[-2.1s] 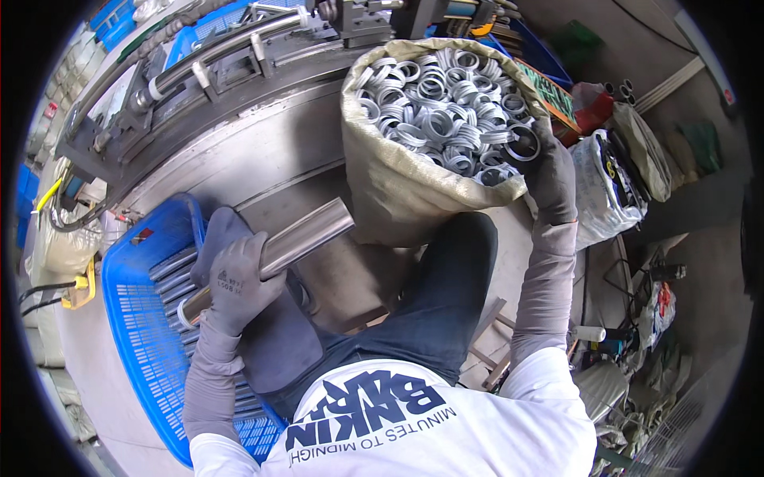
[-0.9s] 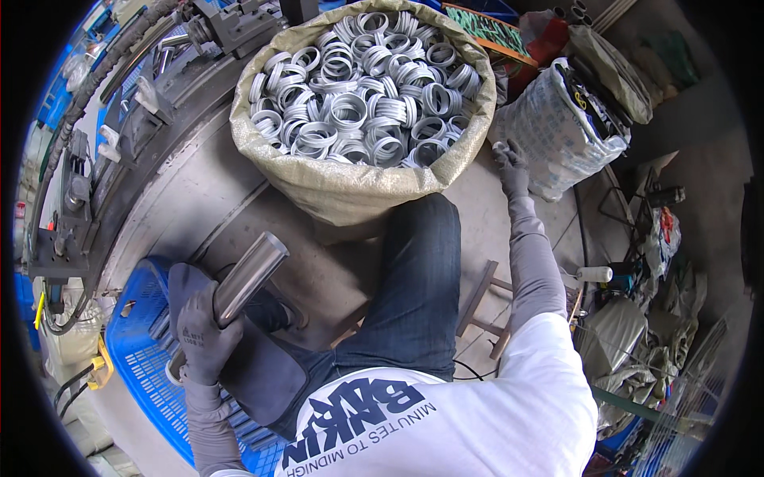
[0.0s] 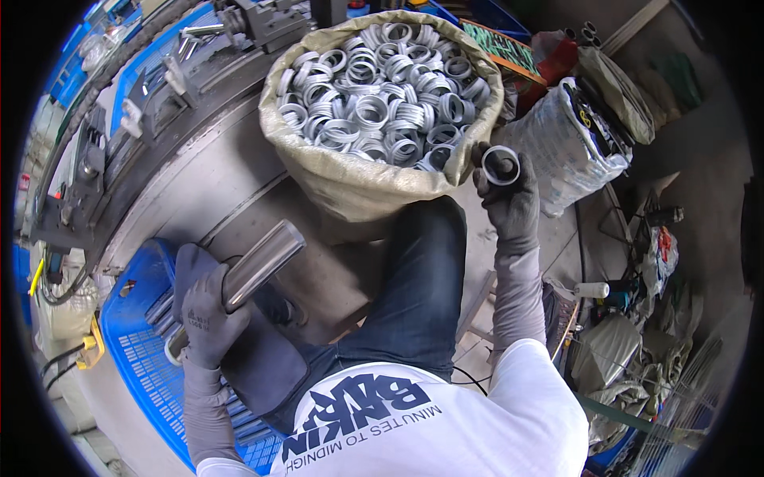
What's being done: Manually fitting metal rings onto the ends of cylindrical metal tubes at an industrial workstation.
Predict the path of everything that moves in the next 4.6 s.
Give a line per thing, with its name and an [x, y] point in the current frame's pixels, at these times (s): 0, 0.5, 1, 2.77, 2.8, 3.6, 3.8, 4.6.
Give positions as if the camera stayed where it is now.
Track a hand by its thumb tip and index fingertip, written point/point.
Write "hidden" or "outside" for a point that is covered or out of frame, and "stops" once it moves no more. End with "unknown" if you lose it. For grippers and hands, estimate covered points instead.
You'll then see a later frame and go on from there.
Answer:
shiny metal tube: [233, 287] [222, 307] [214, 305] [144, 86] [146, 86] [135, 104] stops
threaded metal ring: [500, 166] [337, 216] [305, 237] [224, 34] [226, 37] [219, 37] stops
threaded metal ring: hidden hidden hidden [294, 237] [297, 234] [319, 216] [315, 216] [284, 247]
left hand: [241, 303]/[225, 268] [241, 312]/[218, 281] [247, 307]/[225, 276] [158, 83]/[158, 62] [160, 83]/[160, 63] [179, 343]/[163, 333] [233, 398]/[225, 389] [197, 350]/[183, 340]
right hand: [526, 158]/[498, 147] [345, 186]/[304, 190] [286, 218]/[273, 227] [300, 236]/[284, 217] [300, 231]/[285, 214] [316, 191]/[300, 198] [315, 237]/[298, 212] [278, 227]/[257, 238]

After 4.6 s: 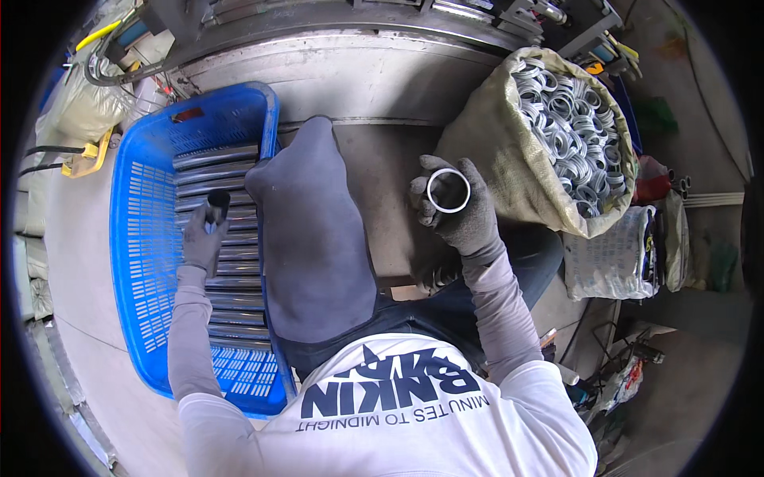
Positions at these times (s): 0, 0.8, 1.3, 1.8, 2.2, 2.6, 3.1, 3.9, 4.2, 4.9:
shiny metal tube: [212, 215] [374, 211] [408, 203] [263, 80] [405, 205] [414, 209] [398, 207] [385, 205] [385, 160] outside
threaded metal ring: [448, 191] [477, 206] [488, 204] [432, 209] [283, 234] [283, 224] [270, 219] [243, 241] [248, 190] outside
threaded metal ring: hidden hidden hidden hidden [552, 145] [488, 202] [472, 198] [477, 188] [502, 155] outside
threaded metal ring: hidden hidden hidden hidden hidden hidden hidden [570, 142] [517, 187] [464, 198]
left hand: [223, 227]/[212, 208] [397, 229]/[410, 180] [415, 235]/[436, 187] [329, 74]/[315, 38] [378, 215]/[385, 172] [390, 220]/[393, 189] [384, 219]/[390, 184] [352, 225]/[358, 178] [358, 186]/[368, 135] outside
right hand: [456, 171]/[426, 165] [452, 185]/[429, 180] [451, 178]/[439, 173] [550, 139]/[558, 123] [539, 164]/[541, 146] [499, 185]/[465, 180] [479, 179]/[464, 176] [558, 145]/[570, 121] [528, 184]/[515, 160] [468, 192]/[460, 182]

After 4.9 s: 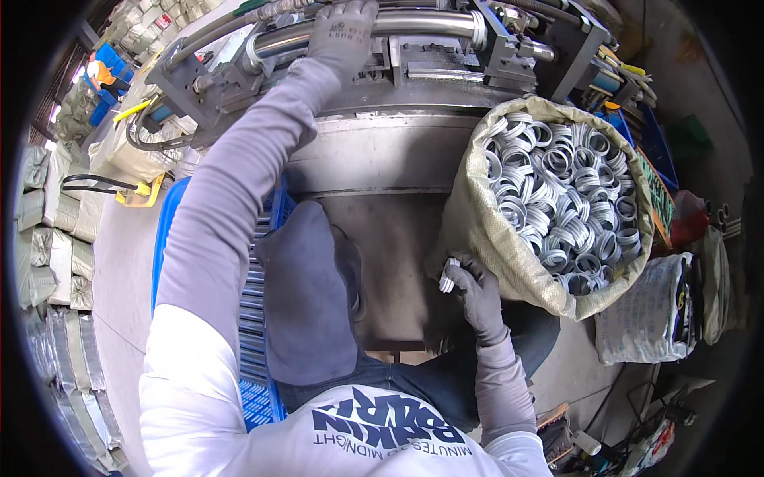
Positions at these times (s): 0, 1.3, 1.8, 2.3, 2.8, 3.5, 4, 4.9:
shiny metal tube: [364, 24] hidden hidden hidden [334, 75] stops
shiny metal tube: hidden [268, 336] [289, 291] [312, 287] [326, 270] [324, 270] [335, 286] [336, 286]
threaded metal ring: [254, 51] hidden hidden hidden [260, 68] stops
threaded metal ring: [479, 30] hidden hidden hidden hidden [452, 46] hidden hidden
threaded metal ring: [449, 275] [412, 278] [407, 283] [411, 287] [427, 274] [222, 286] [239, 295] [235, 296]
left hand: [366, 45]/[366, 7] [278, 328]/[279, 323] [319, 302]/[322, 266] [359, 303]/[361, 272] [360, 324]/[357, 288] [334, 284]/[335, 241] [346, 304]/[348, 262] [350, 301]/[355, 261]
right hand: [450, 271]/[449, 259] [432, 266]/[427, 248] [409, 268]/[394, 262] [414, 273]/[400, 264] [430, 260]/[420, 253] [524, 204]/[534, 201] [459, 251]/[463, 241] [450, 273]/[447, 259]

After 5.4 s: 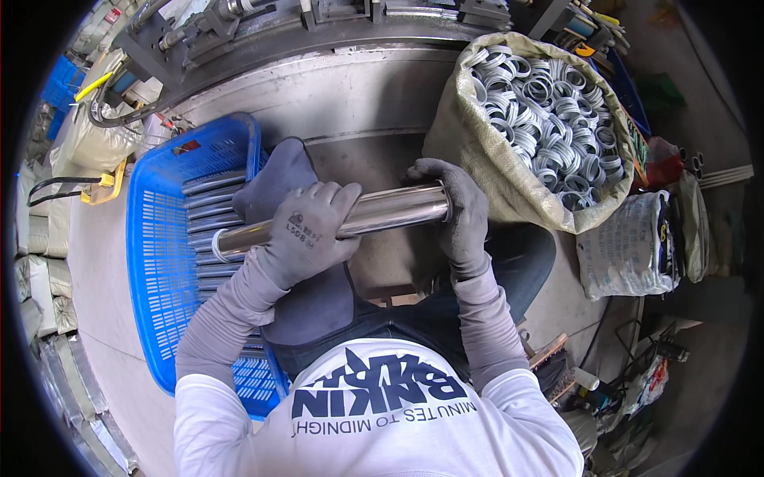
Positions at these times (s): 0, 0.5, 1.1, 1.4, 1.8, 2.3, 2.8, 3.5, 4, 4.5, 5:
shiny metal tube: [332, 222] [328, 217] [314, 219] [304, 144] outside outside stops
shiny metal tube: hidden hidden hidden hidden hidden hidden [229, 347] [209, 207] [306, 228] [305, 224] [348, 162]
threaded metal ring: [220, 246] [216, 247] [204, 251] [180, 185] [224, 2] [244, 1] stops
threaded metal ring: [446, 200] [422, 197] [415, 196] [433, 120] outside outside stops
threaded metal ring: hidden hidden hidden [546, 165] [416, 206] [428, 210] [433, 190] [411, 195] [414, 205] [401, 207] [485, 189]
left hand: [349, 237]/[355, 189] [347, 235]/[351, 186] [314, 239]/[318, 191] [311, 159]/[318, 104] outside [322, 33]/[335, 3] [251, 328]/[249, 316] [228, 226]/[214, 199] [362, 237]/[364, 190] [368, 236]/[372, 191] [274, 195]/[290, 155]
right hand: [446, 179]/[423, 167] [427, 170]/[409, 168] [584, 163]/[592, 152] [542, 179]/[549, 139] [413, 218]/[411, 190] [425, 224]/[418, 197] [450, 188]/[442, 178] [426, 171]/[392, 173] [416, 188]/[397, 180] [403, 190]/[388, 186] [465, 179]/[473, 153]

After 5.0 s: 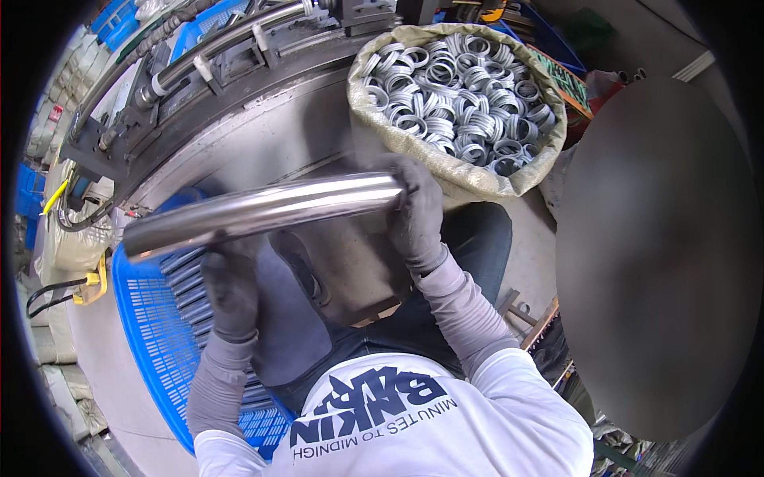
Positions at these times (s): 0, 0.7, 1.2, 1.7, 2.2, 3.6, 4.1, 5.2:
shiny metal tube: [269, 209] [270, 253] [264, 258] [271, 265] [272, 260] [232, 104] [233, 36] [212, 47]
threaded metal ring: [402, 190] [193, 315] [189, 312] [190, 311] [189, 308] [134, 187] [158, 85] hidden
threaded metal ring: hidden hidden [387, 201] [360, 211] [358, 217] [329, 43] outside hidden
threaded metal ring: hidden hidden hidden hidden hidden [380, 195] [362, 217] [379, 209]
left hand: [218, 255]/[224, 218] [289, 265]/[275, 222] [290, 269]/[276, 226] [305, 272]/[290, 228] [306, 273]/[295, 226] [248, 131]/[237, 88] [241, 42]/[243, 18] [290, 381]/[286, 372]
right hand: [380, 188]/[380, 161] [477, 82]/[493, 63] [391, 226]/[383, 171] [362, 194]/[346, 200] [359, 190]/[347, 195] [385, 198]/[373, 169] [363, 229]/[354, 201] [392, 199]/[380, 202]

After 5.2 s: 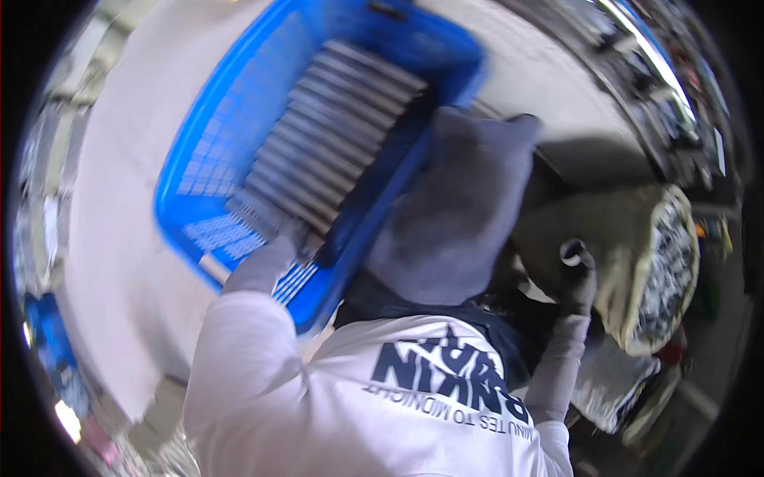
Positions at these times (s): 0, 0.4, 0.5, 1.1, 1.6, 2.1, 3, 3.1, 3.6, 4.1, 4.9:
shiny metal tube: [284, 233] [367, 106] [431, 98] [525, 208] [531, 212] [613, 111] [554, 221] [553, 221] [553, 229] [557, 229] [531, 210]
threaded metal ring: [572, 253] [585, 247] [584, 247] [581, 255] [571, 249] [595, 242] [481, 175] [480, 175] [473, 173] [480, 171] [442, 158]
threaded metal ring: hidden hidden hidden hidden hidden hidden [598, 279] [606, 275] [609, 276] [608, 270] [596, 254]
left hand: [313, 238]/[317, 228] [372, 132]/[368, 110] [432, 128]/[445, 88] [538, 241]/[570, 213] [548, 247]/[587, 231] [620, 105]/[627, 92] [542, 236]/[571, 207] [542, 238]/[570, 210] [538, 243]/[565, 214] [534, 236]/[566, 207] [514, 226]/[544, 195]
right hand: [585, 261]/[577, 250] [595, 241]/[585, 220] [604, 241]/[585, 220] [590, 246]/[582, 232] [589, 242]/[577, 228] [655, 266]/[664, 255] [596, 296]/[617, 258] [599, 292]/[618, 251] [612, 262]/[613, 250] [621, 259]/[610, 244] [655, 215]/[658, 216]

